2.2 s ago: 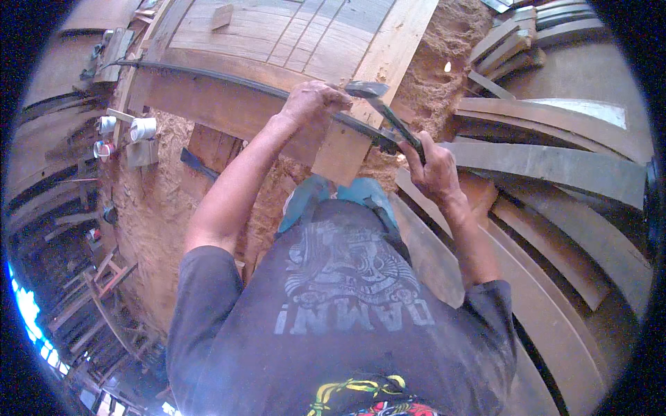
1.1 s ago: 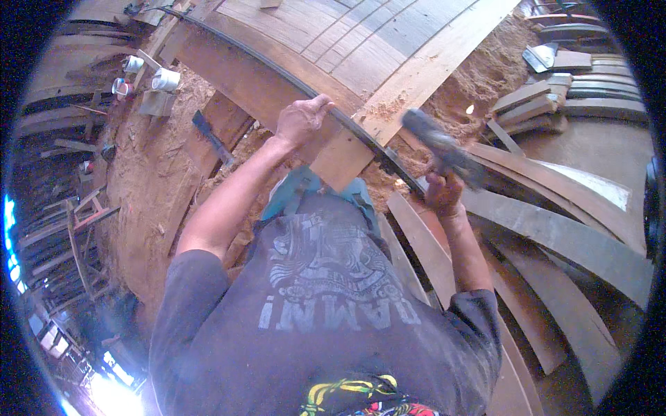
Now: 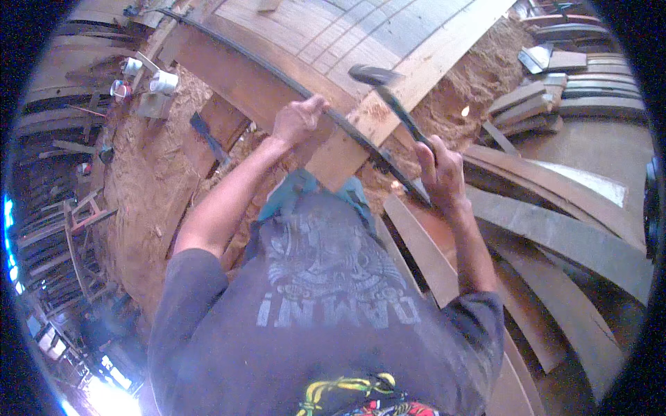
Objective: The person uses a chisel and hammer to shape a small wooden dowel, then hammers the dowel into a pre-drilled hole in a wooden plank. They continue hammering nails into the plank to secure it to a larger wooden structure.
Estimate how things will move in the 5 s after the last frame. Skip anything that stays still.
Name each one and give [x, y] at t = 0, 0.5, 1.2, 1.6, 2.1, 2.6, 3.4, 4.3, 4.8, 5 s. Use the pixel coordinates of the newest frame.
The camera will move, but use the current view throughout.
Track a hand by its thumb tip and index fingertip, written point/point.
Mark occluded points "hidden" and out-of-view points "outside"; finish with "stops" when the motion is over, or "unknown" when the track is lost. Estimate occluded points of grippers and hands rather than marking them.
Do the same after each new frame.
green-handled hammer: [400, 110] [450, 156] [435, 162] [408, 210] [368, 198] [358, 172] [357, 176] [361, 179] [376, 165] [396, 257]
left hand: [327, 101]/[321, 100] [330, 105]/[324, 103] [323, 146]/[327, 133] [347, 135]/[351, 125] [351, 141]/[360, 124] [351, 144]/[363, 121] [332, 131]/[352, 139] [332, 128]/[352, 138] stops
right hand: [419, 149]/[427, 152] [417, 158]/[423, 154] [416, 193]/[402, 208] [388, 227]/[373, 236] [349, 220]/[353, 228] [342, 204]/[351, 213] [346, 202]/[351, 212] [347, 204]/[356, 212] [354, 201]/[361, 208] [350, 210]/[358, 211]

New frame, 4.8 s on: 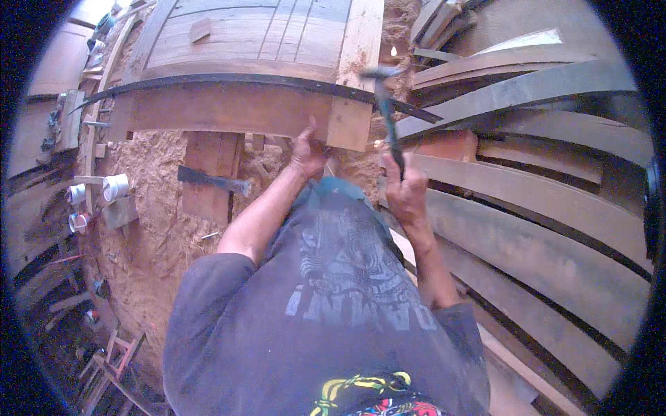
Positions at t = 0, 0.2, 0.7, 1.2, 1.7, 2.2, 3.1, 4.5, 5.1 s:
green-handled hammer: [389, 119] [455, 187] [368, 148] [375, 140] [385, 133] [400, 110] [393, 133] [387, 80] [454, 54]
left hand: [311, 118]/[329, 118] [314, 116]/[334, 119] [316, 118]/[336, 125] [313, 114]/[334, 118] [310, 115]/[331, 116] [310, 115]/[330, 115] [308, 137]/[324, 138] [307, 130]/[314, 125] [301, 132]/[307, 127]
right hand: [390, 161]/[397, 166] [390, 173]/[395, 171] [377, 178]/[386, 176] [380, 174]/[386, 176] [384, 167]/[392, 168] [393, 162]/[396, 163] [390, 168]/[397, 174] [414, 93]/[423, 95] [424, 79]/[428, 81]

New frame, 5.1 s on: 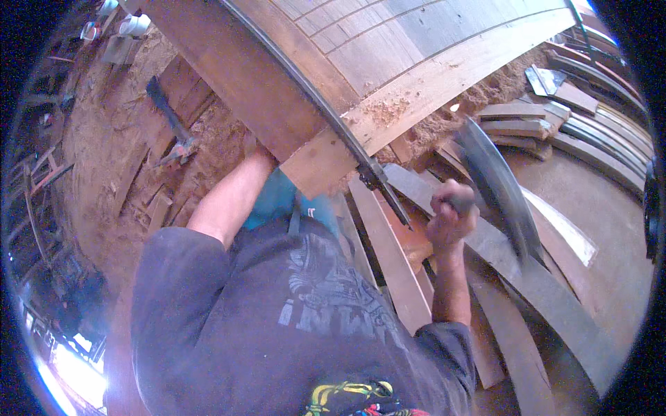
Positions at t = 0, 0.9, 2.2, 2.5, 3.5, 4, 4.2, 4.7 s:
green-handled hammer: [481, 196] [450, 216] [468, 232] [415, 142] [392, 169] [334, 156] [336, 182] [338, 264]
wide chisel with frayed wooden handle: [171, 114] [171, 114] [171, 114] [171, 114] [171, 114] [171, 114] [179, 104] [189, 139]
left hand: [292, 113]/[302, 113] [289, 111]/[300, 111] [290, 109]/[303, 112] [291, 108]/[306, 111] [294, 116]/[308, 123] [198, 148]/[207, 122] [192, 128]/[205, 110] [223, 154]/[237, 144]
right hand: [427, 189]/[432, 187] [410, 188]/[416, 190] [409, 185]/[421, 191] [417, 177]/[426, 186] [380, 207]/[383, 214] [319, 195]/[325, 200] [306, 204]/[313, 213] [308, 263]/[300, 258]

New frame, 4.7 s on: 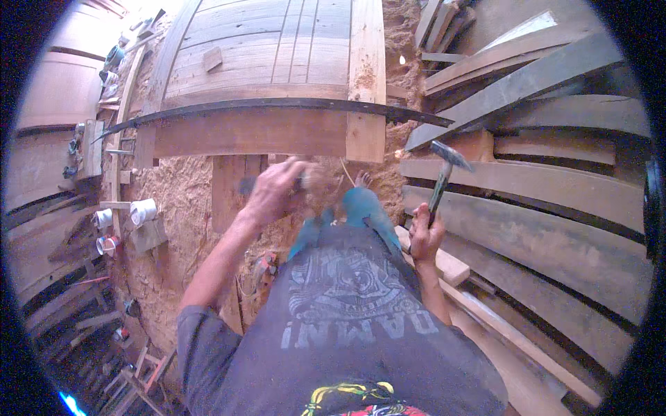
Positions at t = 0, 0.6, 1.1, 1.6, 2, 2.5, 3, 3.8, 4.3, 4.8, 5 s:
green-handled hammer: [440, 187] [496, 182] [525, 180] [460, 189] [512, 194] [428, 86] [359, 66] [260, 102] [223, 58] [226, 72] [309, 102]
wide chisel with frayed wooden handle: [273, 183] [402, 146] [400, 137] [406, 139] [326, 137] [294, 143] [300, 136] [300, 136] [310, 132] [310, 131] [331, 136]
left hand: [303, 187]/[306, 170] [420, 159]/[421, 148] [420, 144]/[420, 132] [423, 147]/[423, 136] [352, 133]/[349, 129] [299, 111]/[297, 123] [310, 110]/[315, 110] [311, 114]/[313, 108] [326, 116]/[327, 116] [328, 118]/[335, 119] [344, 122]/[343, 121]
right hand: [423, 206]/[416, 214] [490, 198]/[477, 204] [503, 193]/[486, 202] [481, 210]/[466, 219] [501, 204]/[491, 222] [443, 127]/[455, 145] [390, 107]/[409, 109] [284, 102]/[299, 83] [248, 78]/[265, 62] [255, 95]/[274, 77] [336, 100]/[348, 86]

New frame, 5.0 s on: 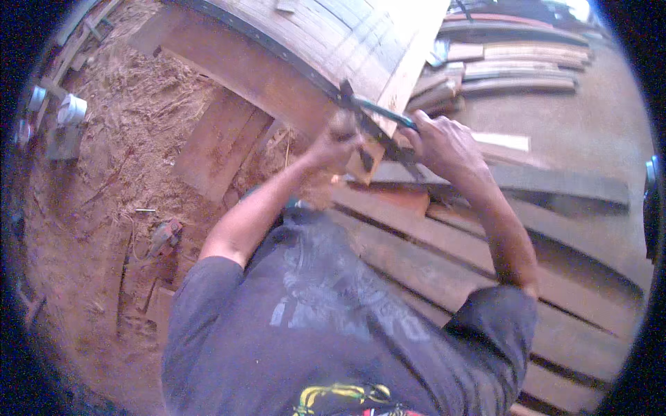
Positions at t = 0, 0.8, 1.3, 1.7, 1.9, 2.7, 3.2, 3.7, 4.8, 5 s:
green-handled hammer: [382, 111] [452, 101] [426, 72] [401, 53] [390, 45] [433, 154] [434, 199] [487, 243] [436, 207] [432, 194]
wide chisel with frayed wooden handle: [354, 141] [349, 84] [348, 89] [349, 94] [349, 93] [412, 76] [386, 152] [385, 150] [389, 144] [371, 133]
left hand: [360, 135]/[356, 134] [354, 77]/[351, 76] [352, 84]/[351, 84] [360, 91]/[356, 90] [358, 92]/[353, 90] [420, 88]/[425, 78] [396, 173]/[397, 167] [396, 167]/[397, 158] [397, 161]/[402, 152] [385, 150]/[390, 143]
right hand: [409, 126]/[419, 123] [457, 133]/[457, 139] [438, 99]/[440, 103] [429, 47]/[434, 47] [415, 63]/[423, 64] [429, 171]/[425, 178] [425, 208]/[416, 214] [468, 233]/[457, 230] [430, 216]/[419, 221] [421, 205]/[414, 213]

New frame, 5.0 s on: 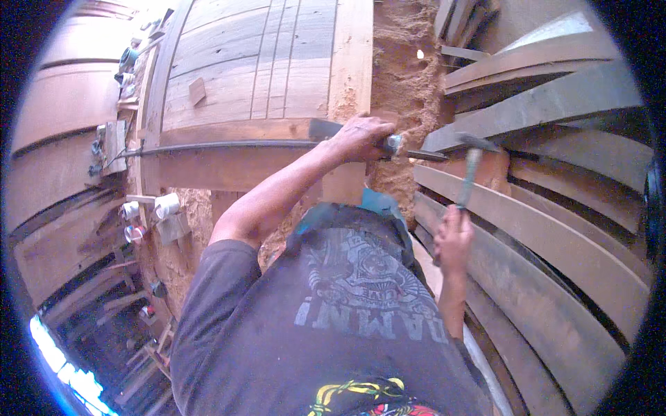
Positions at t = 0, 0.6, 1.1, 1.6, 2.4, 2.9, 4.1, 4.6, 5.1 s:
green-handled hammer: [468, 180] [418, 110] [292, 176] [248, 194] [198, 230] [228, 244] [296, 180] stops
wide chisel with frayed wooden handle: [357, 136] [205, 225] [344, 320] [281, 314] [217, 291] [235, 251] [284, 187] stops
left hand: [386, 145]/[389, 132] [212, 203]/[207, 201] [341, 304]/[335, 305] [273, 307]/[274, 310] [202, 288]/[195, 286] [214, 277]/[208, 263] [229, 272]/[228, 268] [233, 270]/[232, 265] [178, 238]/[182, 236]
right hand: [451, 204]/[446, 216] [406, 140]/[410, 148] [301, 196]/[314, 190] [246, 210]/[255, 207] [195, 246]/[207, 245] [223, 242]/[225, 251] [288, 204]/[296, 208] [233, 240]/[241, 240] [249, 242]/[251, 247]

